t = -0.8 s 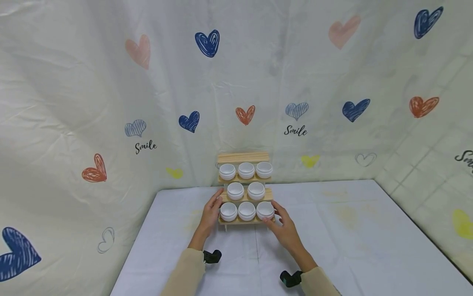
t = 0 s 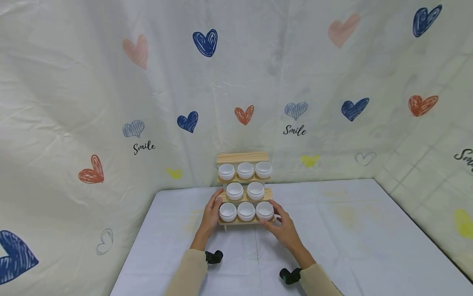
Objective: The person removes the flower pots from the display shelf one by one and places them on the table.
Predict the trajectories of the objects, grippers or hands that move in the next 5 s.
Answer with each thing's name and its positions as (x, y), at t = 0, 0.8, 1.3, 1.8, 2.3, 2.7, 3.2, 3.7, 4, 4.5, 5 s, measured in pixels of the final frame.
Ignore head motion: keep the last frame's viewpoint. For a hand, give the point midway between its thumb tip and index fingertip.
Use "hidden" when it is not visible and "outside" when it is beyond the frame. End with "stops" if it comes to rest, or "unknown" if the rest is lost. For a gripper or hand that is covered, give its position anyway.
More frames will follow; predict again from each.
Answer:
small white ceramic flower pot: (265, 210) (264, 211) (266, 210) (269, 209) (273, 208) (276, 208) (282, 209) (287, 209) (290, 209) (292, 209) (294, 207)
right hand: (271, 210) (271, 211) (273, 210) (276, 209) (279, 208) (282, 208) (288, 209) (292, 209) (296, 209) (299, 208) (300, 207)

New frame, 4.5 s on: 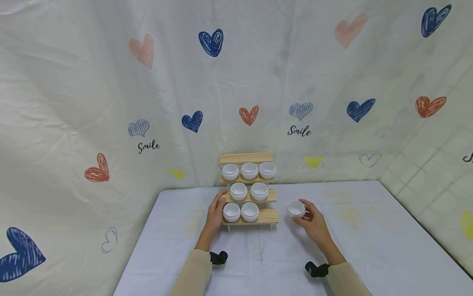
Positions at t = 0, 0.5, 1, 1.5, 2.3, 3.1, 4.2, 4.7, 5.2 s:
small white ceramic flower pot: (296, 209) (298, 208) (297, 203) (296, 200) (296, 195) (298, 193) (294, 192) stops
right hand: (303, 208) (304, 208) (304, 203) (304, 199) (303, 196) (305, 194) (301, 192) stops

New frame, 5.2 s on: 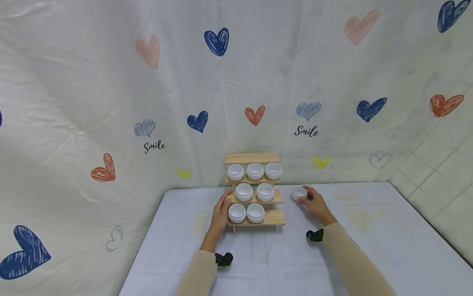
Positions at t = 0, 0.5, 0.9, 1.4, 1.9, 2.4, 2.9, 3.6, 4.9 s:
right hand: (308, 194) (308, 194) (310, 194) (318, 196) (314, 195) (302, 196) (299, 194) (289, 190) (274, 192)

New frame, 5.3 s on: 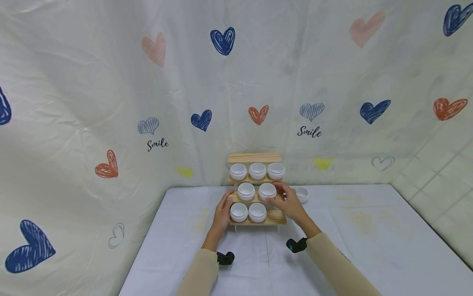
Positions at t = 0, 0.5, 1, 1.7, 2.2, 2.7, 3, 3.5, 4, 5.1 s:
small white ceramic flower pot: (268, 192) (267, 191) (267, 192) (268, 192) (269, 192) (270, 191) (272, 191) (274, 191) (277, 191) (281, 191)
right hand: (275, 192) (274, 193) (274, 192) (275, 193) (276, 193) (277, 191) (279, 191) (282, 191) (284, 191) (288, 191)

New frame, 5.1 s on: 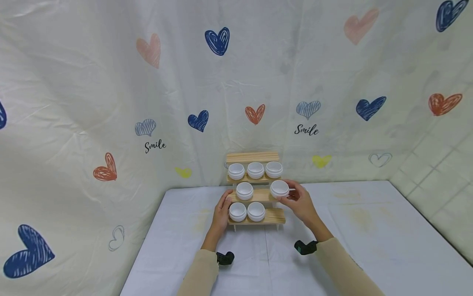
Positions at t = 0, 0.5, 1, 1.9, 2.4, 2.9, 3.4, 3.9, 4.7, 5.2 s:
small white ceramic flower pot: (279, 189) (282, 189) (287, 190) (293, 192) (297, 192) (299, 193) (302, 194) (305, 195) (309, 195) (312, 196)
right hand: (286, 190) (288, 189) (293, 191) (300, 192) (303, 192) (306, 193) (310, 194) (312, 195) (315, 195) (319, 195)

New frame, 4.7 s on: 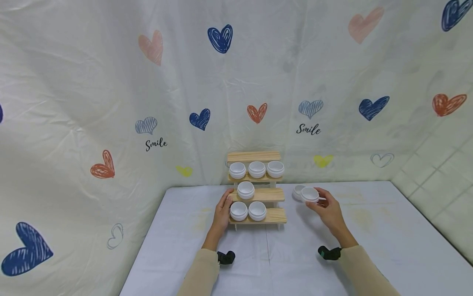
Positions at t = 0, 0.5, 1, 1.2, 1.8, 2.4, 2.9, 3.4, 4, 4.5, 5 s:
small white ceramic flower pot: (310, 195) (314, 196) (317, 196) (318, 197) (320, 197) stops
right hand: (317, 195) (320, 196) (323, 196) (325, 196) (328, 196) stops

